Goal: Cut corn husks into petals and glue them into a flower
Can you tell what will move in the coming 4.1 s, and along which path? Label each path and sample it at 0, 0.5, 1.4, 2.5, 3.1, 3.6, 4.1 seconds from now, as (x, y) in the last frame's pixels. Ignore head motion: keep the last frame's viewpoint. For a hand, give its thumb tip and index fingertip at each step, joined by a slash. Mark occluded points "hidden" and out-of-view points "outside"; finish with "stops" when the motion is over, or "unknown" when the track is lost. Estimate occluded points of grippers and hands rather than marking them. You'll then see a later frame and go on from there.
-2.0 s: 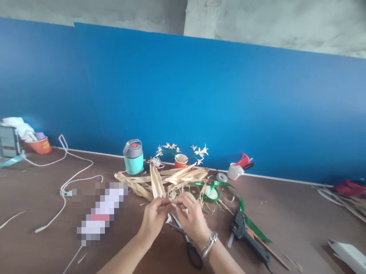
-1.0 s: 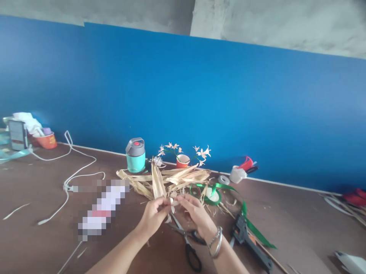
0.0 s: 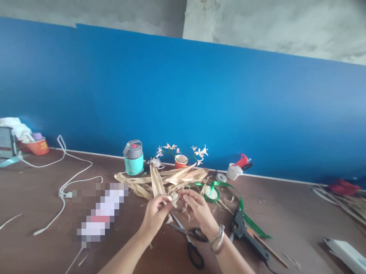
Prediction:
left hand: (172, 202)/(172, 203) (177, 202)/(177, 205) (171, 203)/(173, 206) (176, 207)/(175, 211) (172, 205)/(172, 208) stops
right hand: (183, 194)/(180, 193) (183, 193)/(181, 201) (179, 199)/(181, 206) (180, 197)/(179, 205) (176, 208)/(179, 215) (177, 209)/(179, 214) (177, 205)/(180, 215)

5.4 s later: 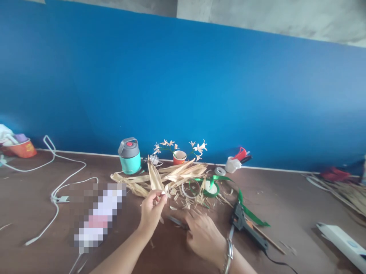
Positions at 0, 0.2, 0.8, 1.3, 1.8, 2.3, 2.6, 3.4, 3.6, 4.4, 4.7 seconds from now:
black-handled scissors: (184, 225) (172, 220) (175, 214) stops
dark hot glue gun: (242, 222) (242, 222) (239, 218) (238, 205) (187, 209) stops
left hand: (165, 195)/(165, 196) (162, 193)/(161, 193) (171, 198)/(170, 202) (174, 198)/(172, 200) stops
right hand: (191, 232)/(183, 223) (180, 224)/(174, 218) (244, 225)/(240, 215) (236, 213)/(237, 201) (183, 210)/(184, 210) (187, 215)/(185, 215) stops

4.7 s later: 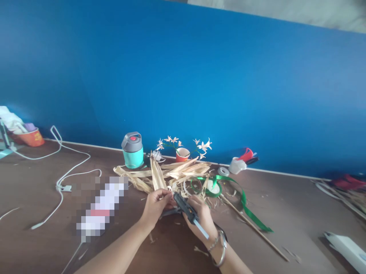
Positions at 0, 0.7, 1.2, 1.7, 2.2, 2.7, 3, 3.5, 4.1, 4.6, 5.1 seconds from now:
dark hot glue gun: (186, 208) (186, 208) (186, 208) (186, 208) (186, 208) (189, 205) (186, 205) (199, 192) (219, 205) (234, 213) (234, 213)
left hand: (175, 194)/(174, 196) (175, 194)/(174, 196) (175, 194)/(174, 196) (175, 194)/(174, 196) (175, 194)/(174, 197) (175, 194)/(174, 197) (176, 195)/(175, 197) (174, 193)/(173, 195) (175, 195)/(175, 196) (169, 205)/(175, 207) (170, 208)/(177, 211)
right hand: (188, 212)/(185, 213) (188, 212)/(185, 213) (188, 212)/(185, 213) (189, 212)/(185, 214) (189, 212)/(184, 212) (190, 210)/(188, 207) (193, 214)/(191, 203) (206, 206)/(203, 196) (218, 205)/(215, 205) (169, 206)/(167, 209) (172, 209)/(169, 214)

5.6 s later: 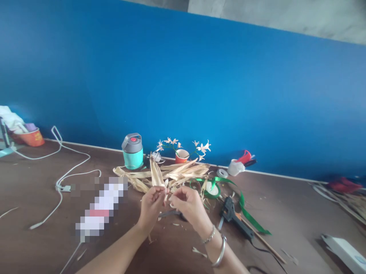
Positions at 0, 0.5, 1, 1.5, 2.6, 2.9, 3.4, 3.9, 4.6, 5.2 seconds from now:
right hand: (172, 198)/(172, 202) (175, 192)/(178, 194) (176, 193)/(179, 194) (175, 195)/(179, 195) (177, 193)/(173, 194) (178, 193)/(173, 194) (178, 194)/(172, 195) (178, 194)/(171, 195) (176, 206)/(172, 207) (176, 190)/(177, 191)

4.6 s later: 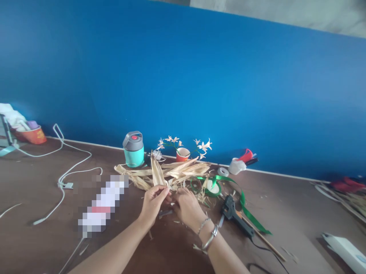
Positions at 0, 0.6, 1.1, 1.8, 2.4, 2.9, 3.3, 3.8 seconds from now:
left hand: (170, 189)/(170, 192) (171, 192)/(170, 195) (172, 194)/(171, 199) (171, 194)/(169, 198) (171, 193)/(169, 197) (172, 194)/(170, 199) (171, 194)/(170, 202) (172, 195)/(170, 203)
right hand: (177, 203)/(173, 204) (176, 188)/(177, 189) (178, 191)/(176, 192) (178, 192)/(178, 188) (181, 191)/(177, 192) (174, 191)/(178, 191) (174, 193)/(177, 193) (173, 191)/(175, 194)

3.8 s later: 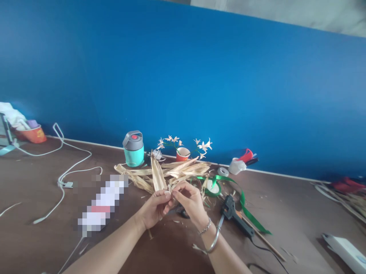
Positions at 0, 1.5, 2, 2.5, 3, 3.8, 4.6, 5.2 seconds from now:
left hand: (172, 194)/(170, 203) (170, 193)/(171, 195) stops

